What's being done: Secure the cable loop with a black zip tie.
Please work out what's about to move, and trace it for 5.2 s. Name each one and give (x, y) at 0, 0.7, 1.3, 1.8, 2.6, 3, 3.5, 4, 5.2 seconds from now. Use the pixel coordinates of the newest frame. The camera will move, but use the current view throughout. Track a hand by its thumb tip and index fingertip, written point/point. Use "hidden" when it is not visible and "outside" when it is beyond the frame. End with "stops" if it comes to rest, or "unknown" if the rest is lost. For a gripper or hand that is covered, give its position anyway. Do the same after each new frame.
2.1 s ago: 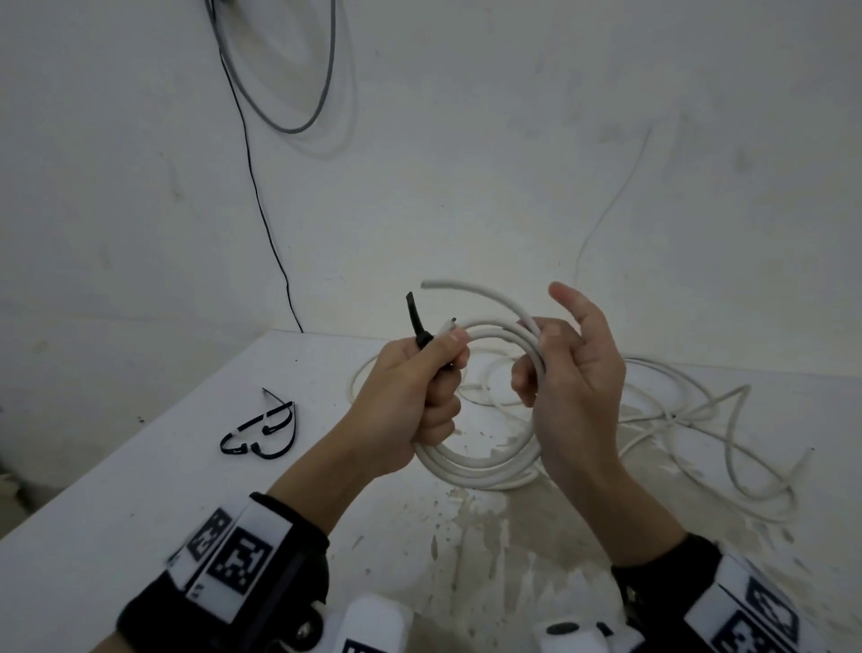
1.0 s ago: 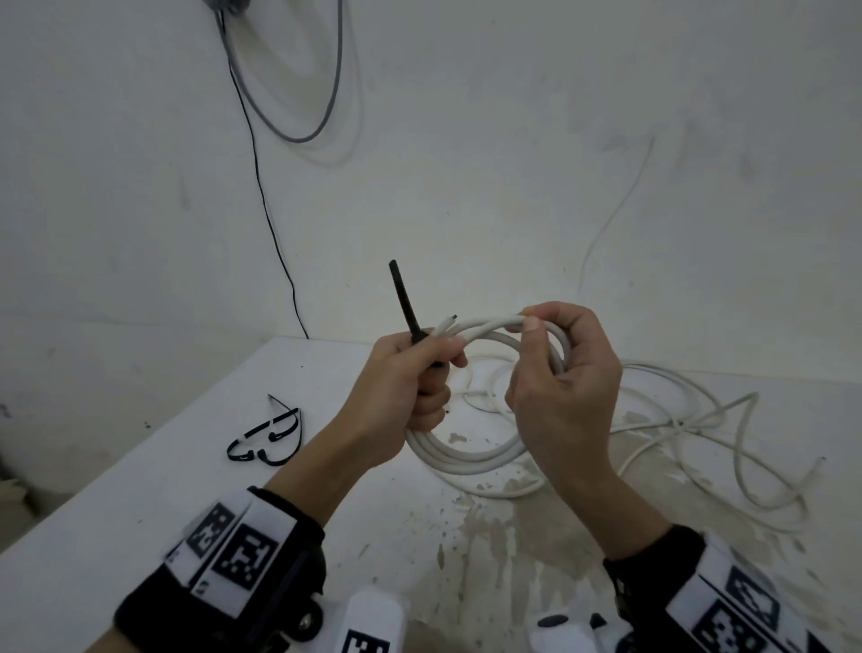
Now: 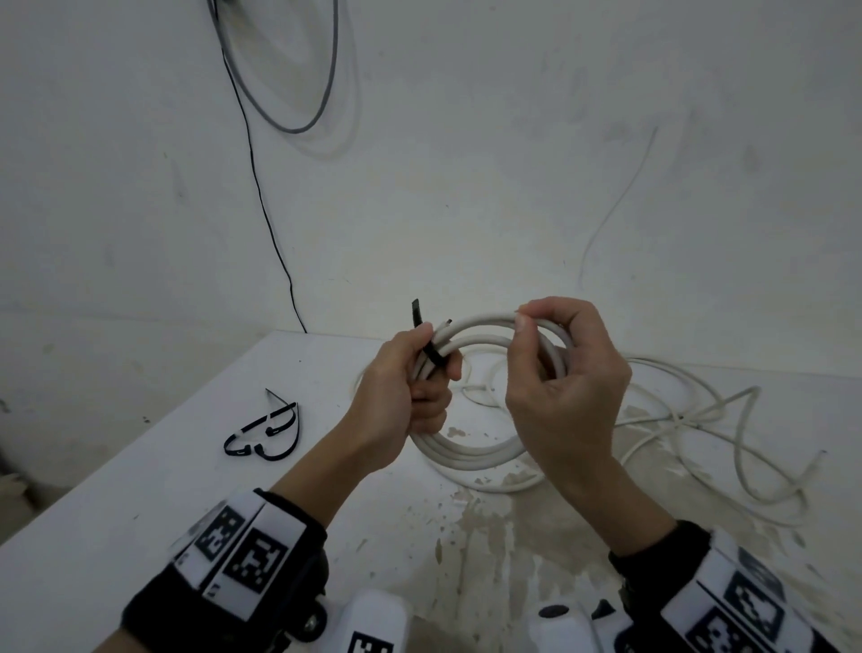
coiled white cable: (477, 458) (488, 479) (496, 491) (502, 458) (514, 513) (502, 506) (522, 525) (489, 505) (502, 481)
black zip tie: (428, 345) (424, 343) (430, 347) (419, 334) (455, 366) (480, 337) (513, 353) (517, 404) (526, 358)
left hand: (431, 325)/(452, 379) (459, 339)/(466, 394) (470, 348)/(466, 392) (454, 326)/(465, 363) (492, 390)/(479, 434) (490, 354)/(485, 433) (522, 371)/(522, 432) (521, 403)/(505, 442) (484, 309)/(494, 370)
right hand: (527, 315)/(521, 312) (506, 322)/(486, 339) (478, 349)/(468, 369) (528, 312)/(530, 369) (486, 330)/(462, 354) (462, 345)/(466, 364) (495, 321)/(504, 318) (471, 349)/(529, 395) (523, 320)/(506, 366)

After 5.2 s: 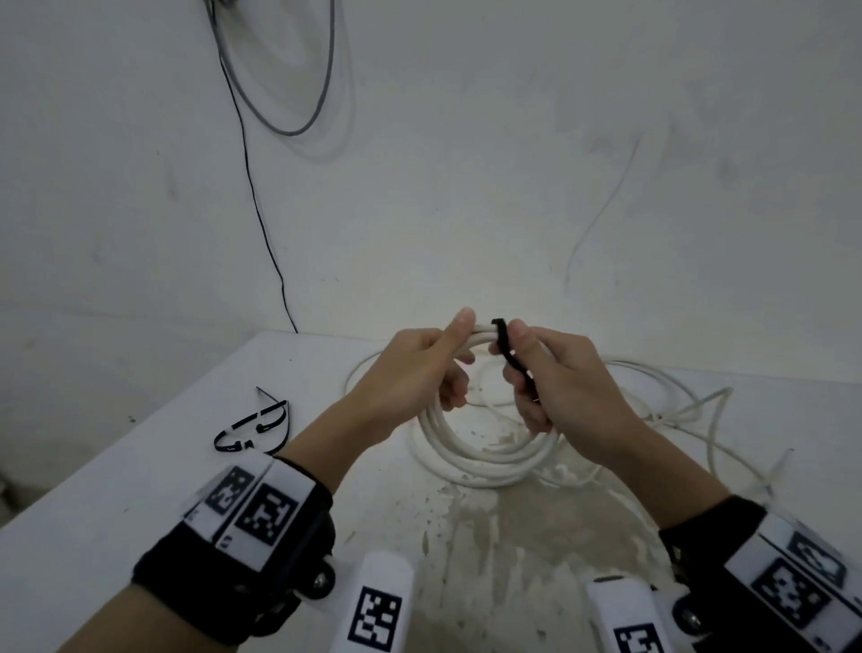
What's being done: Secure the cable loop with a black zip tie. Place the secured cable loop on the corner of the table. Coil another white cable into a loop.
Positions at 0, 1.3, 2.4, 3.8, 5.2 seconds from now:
coiled white cable: (485, 466) (504, 454) (816, 361) (821, 384) (821, 384)
black zip tie: (509, 353) (541, 377) (860, 318) (815, 361) (815, 361)
white cable: (713, 434) (713, 434) (713, 434) (813, 370) (721, 55)
left hand: (472, 308)/(481, 367) (442, 360)/(471, 398) (833, 419)/(839, 428) (671, 511)/(687, 513) (573, 263)/(573, 247)
right hand: (509, 319)/(493, 363) (559, 353)/(518, 375) (861, 353)/(855, 372) (708, 359)/(706, 369) (680, 136)/(657, 163)

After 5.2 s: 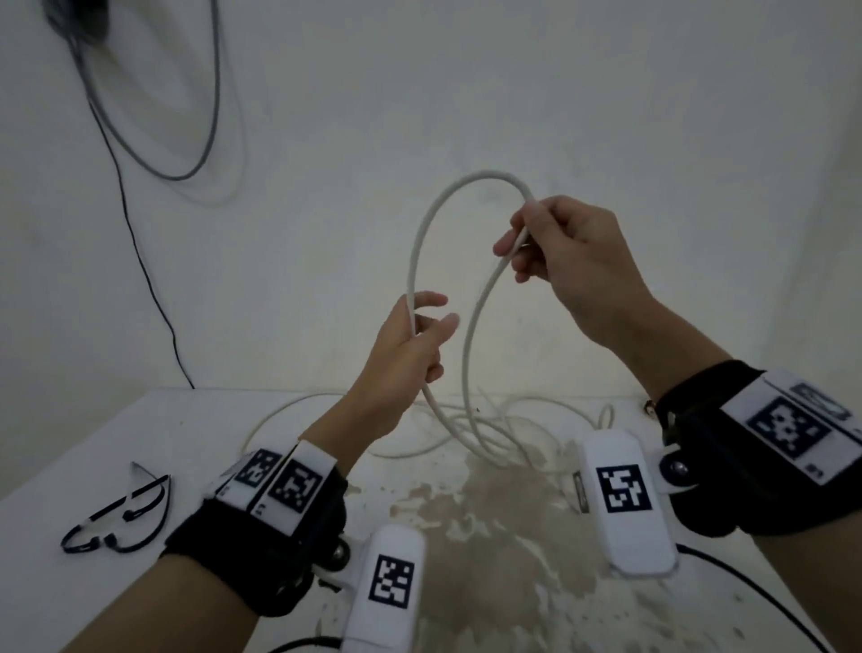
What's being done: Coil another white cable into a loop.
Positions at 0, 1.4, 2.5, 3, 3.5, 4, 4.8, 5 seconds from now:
white cable: (471, 178) (429, 247) (350, 326) (362, 353) (370, 374) (361, 372) (359, 487) (365, 532)
left hand: (452, 319)/(452, 303) (360, 384)/(383, 386) (323, 368)/(335, 339) (298, 328)/(406, 366) (376, 372)/(398, 372) (367, 369)/(376, 366) (338, 357)/(371, 404) (365, 381)/(377, 450)
right hand: (530, 205)/(512, 229) (472, 411)/(526, 354) (405, 336)/(413, 314) (404, 340)/(392, 359) (398, 385)/(390, 390) (398, 349)/(405, 377) (381, 370)/(384, 394) (363, 409)/(369, 425)

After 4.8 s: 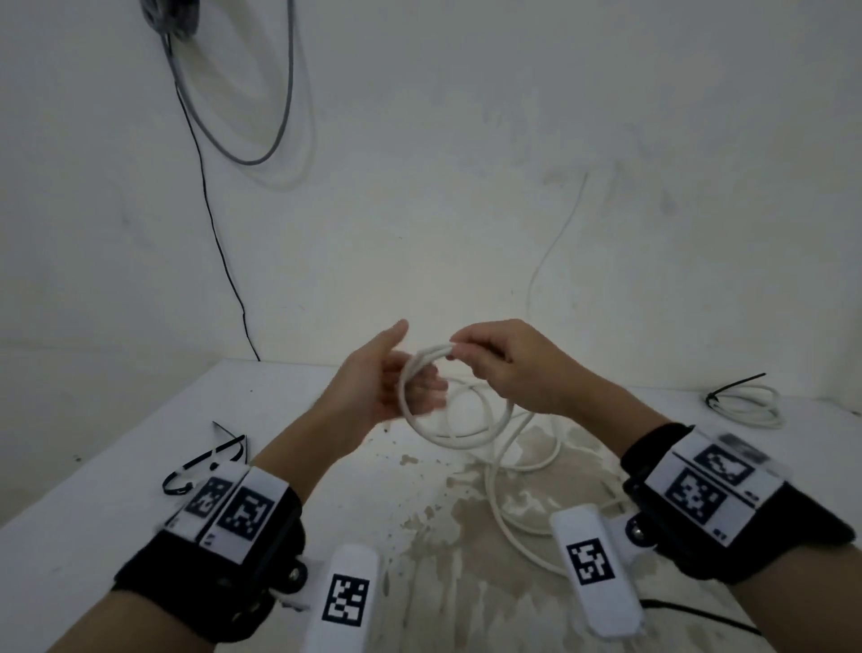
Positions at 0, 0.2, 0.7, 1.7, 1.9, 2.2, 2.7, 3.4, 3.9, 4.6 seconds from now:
white cable: (451, 442) (459, 481) (452, 461) (407, 401) (416, 334) (469, 379) (440, 426) (477, 435) (483, 448) (478, 419)
left hand: (411, 329)/(441, 375) (438, 353)/(450, 417) (419, 361)/(422, 376) (358, 293)/(376, 319) (424, 326)/(430, 344) (459, 347)/(454, 400) (405, 299)/(376, 341) (438, 322)/(447, 365) (451, 356)/(463, 397) (431, 342)/(448, 367)
right hand: (452, 343)/(453, 367) (436, 379)/(440, 394) (458, 343)/(475, 392) (440, 460)/(419, 422) (449, 427)/(439, 418) (443, 402)/(479, 372) (467, 321)/(455, 369) (481, 308)/(486, 357) (507, 319)/(508, 356) (503, 331)/(481, 344)

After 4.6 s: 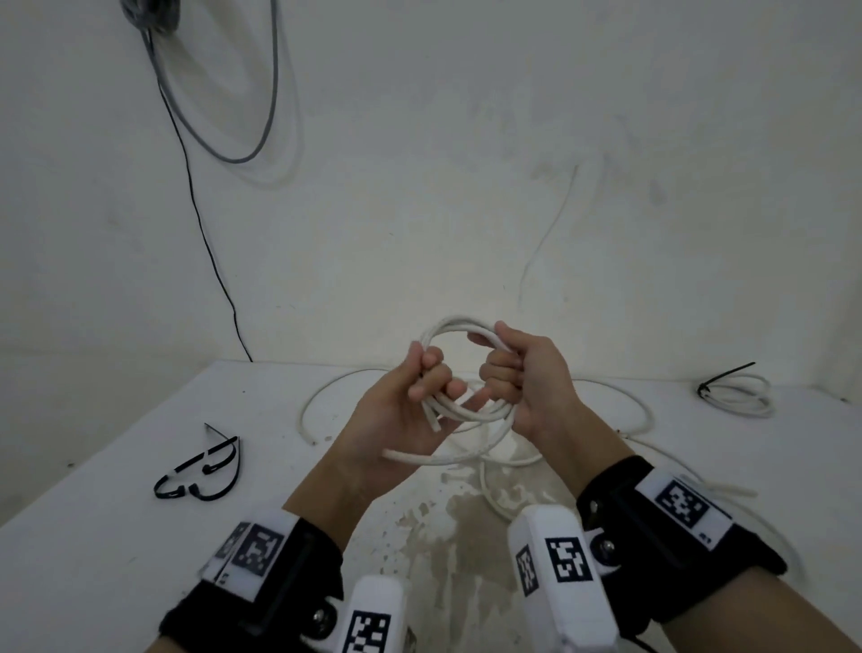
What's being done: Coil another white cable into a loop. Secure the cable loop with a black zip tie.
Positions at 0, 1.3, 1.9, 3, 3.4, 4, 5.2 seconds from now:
white cable: (469, 415) (455, 500) (453, 520) (462, 541) (448, 540) (376, 543) (241, 543)
black zip tie: (226, 491) (226, 491) (226, 491) (226, 491) (226, 491) (226, 491) (266, 403)
left hand: (420, 338)/(437, 363) (445, 331)/(429, 401) (436, 318)/(440, 403) (443, 401)/(459, 438) (426, 396)/(420, 440) (363, 409)/(379, 440) (202, 438)/(203, 475)
right hand: (493, 326)/(471, 339) (423, 355)/(475, 410) (429, 374)/(435, 386) (464, 386)/(481, 443) (450, 381)/(459, 426) (363, 413)/(381, 432) (284, 415)/(281, 420)

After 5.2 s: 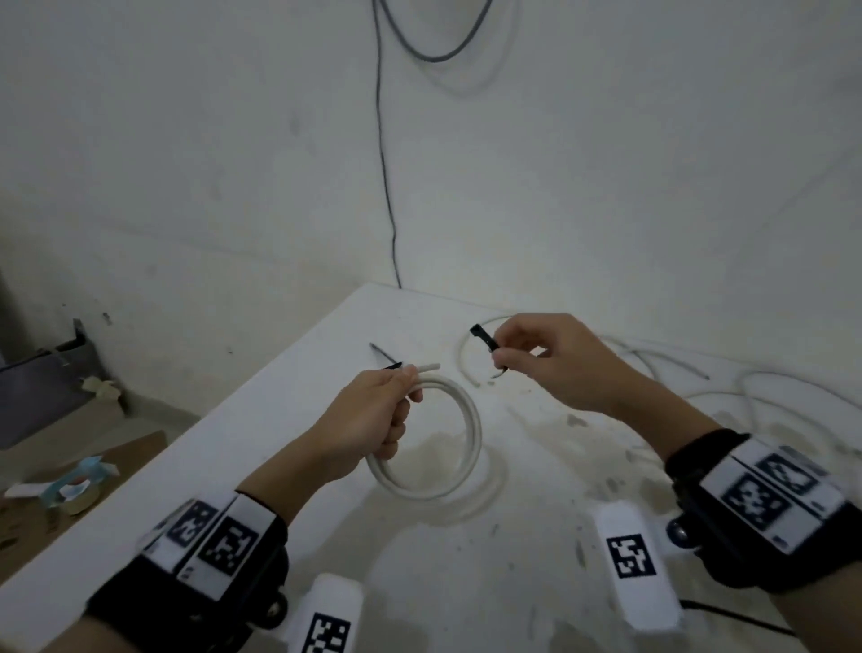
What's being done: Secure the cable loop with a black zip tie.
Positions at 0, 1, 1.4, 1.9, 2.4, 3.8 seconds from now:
white cable: (451, 478) (739, 472) (705, 484) (700, 482) (724, 554) (702, 458)
black zip tie: (488, 341) (812, 349) (779, 470) (750, 476) (754, 406) (740, 354)
left hand: (412, 363)/(415, 401) (726, 403)/(691, 424) (746, 470)/(662, 441) (740, 453)/(662, 433) (727, 397)/(713, 452) (704, 374)/(679, 377)
right hand: (493, 355)/(497, 361) (815, 351)/(803, 345) (731, 383)/(726, 401) (697, 401)/(701, 422) (732, 359)/(706, 387) (734, 394)/(739, 375)

